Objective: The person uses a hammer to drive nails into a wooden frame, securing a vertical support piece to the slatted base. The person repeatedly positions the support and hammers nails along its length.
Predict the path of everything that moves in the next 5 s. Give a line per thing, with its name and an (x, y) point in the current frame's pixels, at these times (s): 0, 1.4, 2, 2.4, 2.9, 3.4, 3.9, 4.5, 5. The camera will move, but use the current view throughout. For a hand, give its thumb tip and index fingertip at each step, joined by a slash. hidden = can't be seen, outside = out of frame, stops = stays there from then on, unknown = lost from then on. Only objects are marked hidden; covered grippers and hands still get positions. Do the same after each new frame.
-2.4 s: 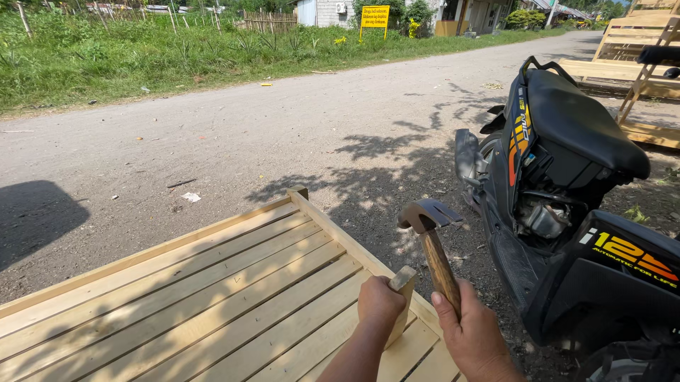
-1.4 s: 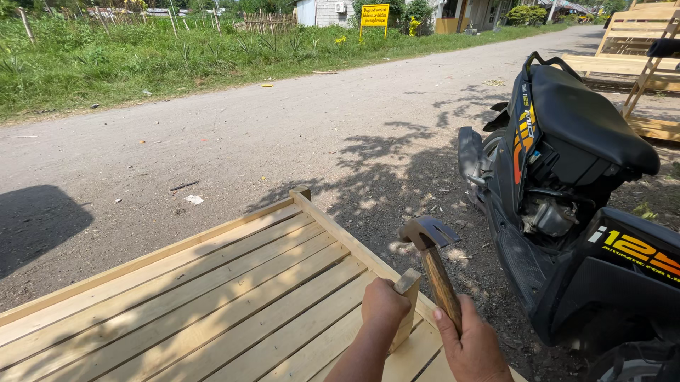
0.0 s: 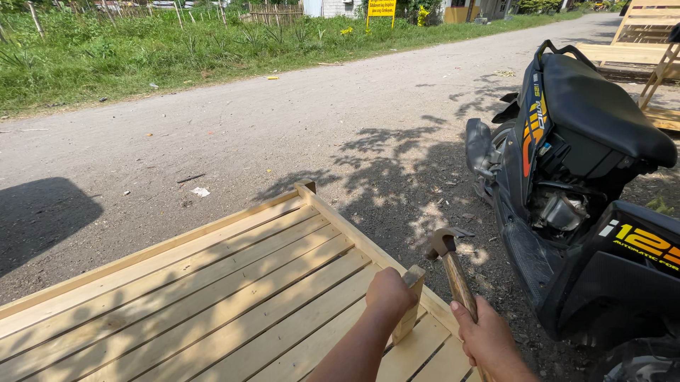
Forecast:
claw hammer with wooden handle: (456, 278) (436, 323) (436, 325) (438, 316) (439, 322) (437, 323) (436, 324) (437, 313) (435, 312)
short wooden block: (409, 303) (407, 318) (408, 318) (410, 316) stops
left hand: (411, 301)/(399, 289) (420, 290)/(401, 292) (417, 294)/(403, 292) (419, 295)/(404, 293) (420, 298)/(407, 294) (420, 298)/(408, 293) (418, 296)/(405, 290) stops
right hand: (454, 306)/(457, 316) (432, 347)/(445, 348) (433, 341)/(446, 349) (436, 331)/(447, 339) (438, 331)/(450, 341) (436, 340)/(449, 350) (435, 341)/(449, 349) (442, 334)/(454, 351) (439, 331)/(451, 348)

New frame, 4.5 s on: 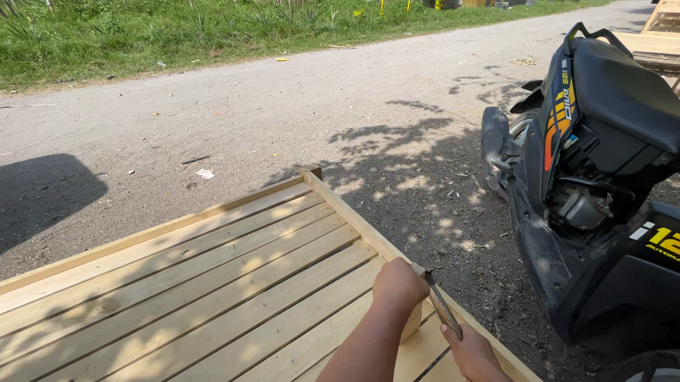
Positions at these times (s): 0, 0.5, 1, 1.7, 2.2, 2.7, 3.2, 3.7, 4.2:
claw hammer with wooden handle: (442, 308) (440, 307) (441, 312) (436, 322) (442, 321) (412, 308) (389, 296) (392, 308) (404, 314)
short wooden block: (415, 308) (414, 307) (412, 308) (415, 314) (400, 313) (385, 312) (353, 284) (351, 292) (376, 304)
left hand: (426, 283)/(409, 283) (422, 288)/(409, 284) (421, 289)/(406, 284) (424, 299)/(413, 290) (431, 323)/(422, 314) (389, 297)/(378, 289) (360, 271)/(350, 260) (353, 275)/(343, 267) (383, 283)/(375, 279)
right hand: (446, 329)/(457, 347) (443, 327)/(454, 344) (443, 330)/(455, 347) (430, 336)/(447, 348) (432, 329)/(446, 353) (410, 318)/(420, 347) (387, 307)/(398, 328) (392, 319)/(404, 340) (401, 326)/(412, 347)

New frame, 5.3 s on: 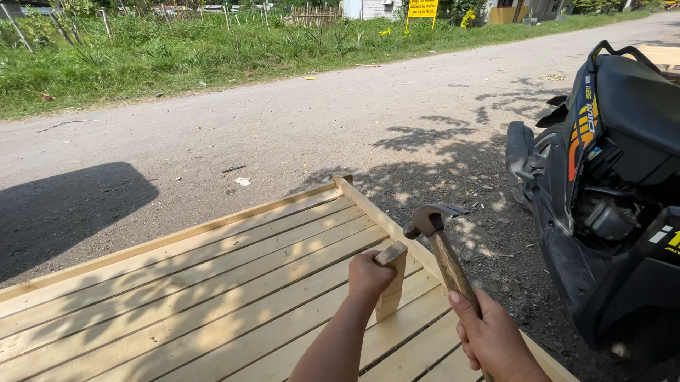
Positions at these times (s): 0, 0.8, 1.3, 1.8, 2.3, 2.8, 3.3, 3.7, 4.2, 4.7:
claw hammer with wooden handle: (449, 265) (440, 259) (451, 232) (445, 251) (433, 264) (440, 266) (437, 278) (443, 324) (419, 354) (387, 380)
short wooden block: (391, 282) (395, 280) (396, 282) (395, 284) (394, 285) (395, 286) (395, 289) (395, 291) (409, 285) (399, 291)
left hand: (393, 269)/(388, 258) (401, 265)/(395, 254) (401, 266)/(397, 258) (403, 271)/(397, 261) (402, 270)/(395, 261) (404, 273)/(397, 266) (406, 282)/(398, 274) (404, 288)/(392, 278) (437, 264)/(431, 246) (412, 264)/(424, 237)
right hand: (451, 291)/(453, 311) (438, 283)/(449, 297) (451, 266)/(454, 285) (447, 277)/(451, 298) (434, 281)/(442, 302) (442, 284)/(446, 305) (437, 299)/(440, 321) (441, 347)/(438, 355) outside outside

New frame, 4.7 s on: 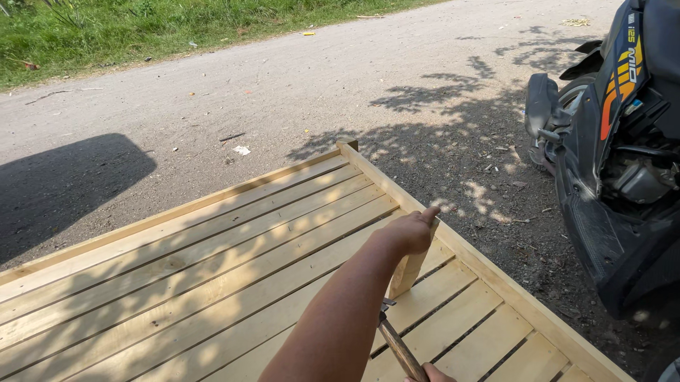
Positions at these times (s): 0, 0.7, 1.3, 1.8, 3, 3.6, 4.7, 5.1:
claw hammer with wooden handle: (397, 346) (376, 334) (374, 348) (376, 342) (374, 331) (435, 339) (464, 273) (469, 257)
short wooden block: (410, 262) (408, 262) (406, 262) (404, 259) (400, 258) (397, 255) (409, 265) (409, 264)
left hand: (424, 234)/(437, 206) (418, 234)/(435, 203) (409, 233)/(430, 201) (404, 228)/(425, 199) (400, 226)/(419, 198) (393, 232)/(401, 187) (418, 230)/(415, 212) (420, 227)/(414, 210)
right hand: (400, 366)/(410, 366) (374, 349)/(386, 352) (371, 358)/(383, 354) (377, 360)/(390, 355) (374, 348)/(387, 347) (430, 348)/(443, 355) (464, 289)/(475, 305) (467, 278)/(478, 287)

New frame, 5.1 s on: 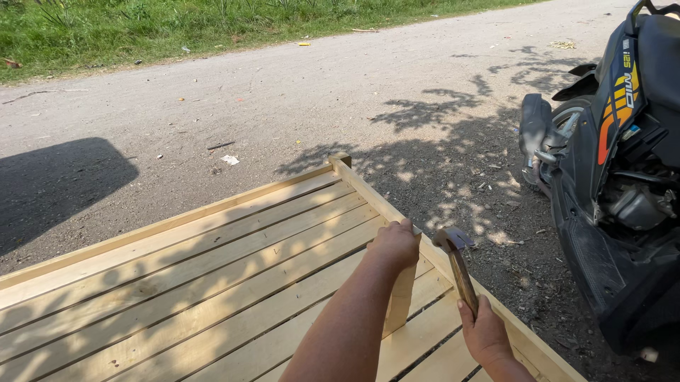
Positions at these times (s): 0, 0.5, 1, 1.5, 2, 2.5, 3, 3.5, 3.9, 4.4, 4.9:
claw hammer with wooden handle: (463, 279) (467, 255) (465, 253) (458, 293) (452, 296) (458, 295) (460, 295) (461, 297) (459, 302) (448, 302) (413, 253)
short wooden block: (402, 289) (403, 288) (402, 287) (405, 284) (402, 287) (379, 250) (364, 267) (370, 270) (379, 269) (377, 266) (369, 267)
left hand: (414, 249)/(408, 231) (416, 245)/(411, 232) (410, 249)/(407, 231) (413, 252)/(408, 228) (408, 259)/(403, 241) (388, 206)/(382, 199) (369, 237)/(365, 218) (378, 250)/(374, 238) (388, 252)/(381, 235) (382, 249)/(375, 235) (367, 246)/(366, 236)
right hand: (461, 302)/(472, 311) (459, 285)/(468, 296) (465, 283)/(472, 299) (455, 312)/(468, 329) (453, 316)/(467, 330) (456, 316)/(471, 327) (461, 316)/(477, 329) (460, 318)/(477, 330) (453, 319)/(475, 331) (443, 315)/(454, 334) (417, 282)/(432, 293)

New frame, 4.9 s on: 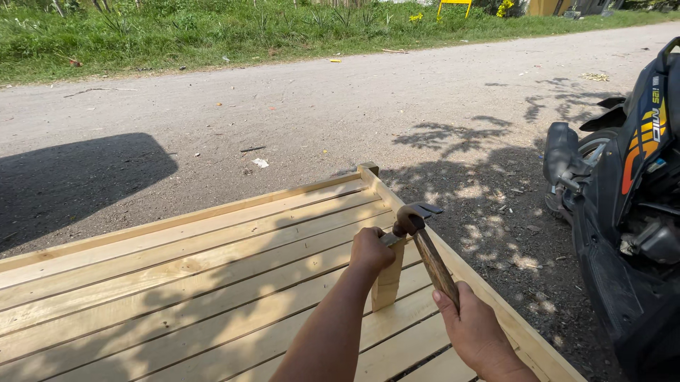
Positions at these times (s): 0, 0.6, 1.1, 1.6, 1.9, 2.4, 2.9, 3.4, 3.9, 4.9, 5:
claw hammer with wooden handle: (432, 261) (442, 262) (442, 268) (487, 289) (444, 319) (438, 343) (436, 346) (439, 337) (434, 268) stops
left hand: (388, 252)/(387, 243) (389, 260)/(388, 250) (392, 261)/(390, 252) (399, 260)/(396, 251) (394, 266)/(390, 251) (391, 265)/(384, 249) (391, 264)/(384, 247) (387, 256)/(383, 243) stops
right hand: (435, 288)/(448, 301) (440, 287)/(453, 305) (446, 294)/(457, 309) (487, 314)/(488, 336) (446, 342)/(454, 363) (439, 375)/(452, 380) (429, 380)/(440, 380) (437, 369)/(446, 376) (433, 303)/(444, 313) (432, 307)/(443, 319) (431, 306)/(441, 319)

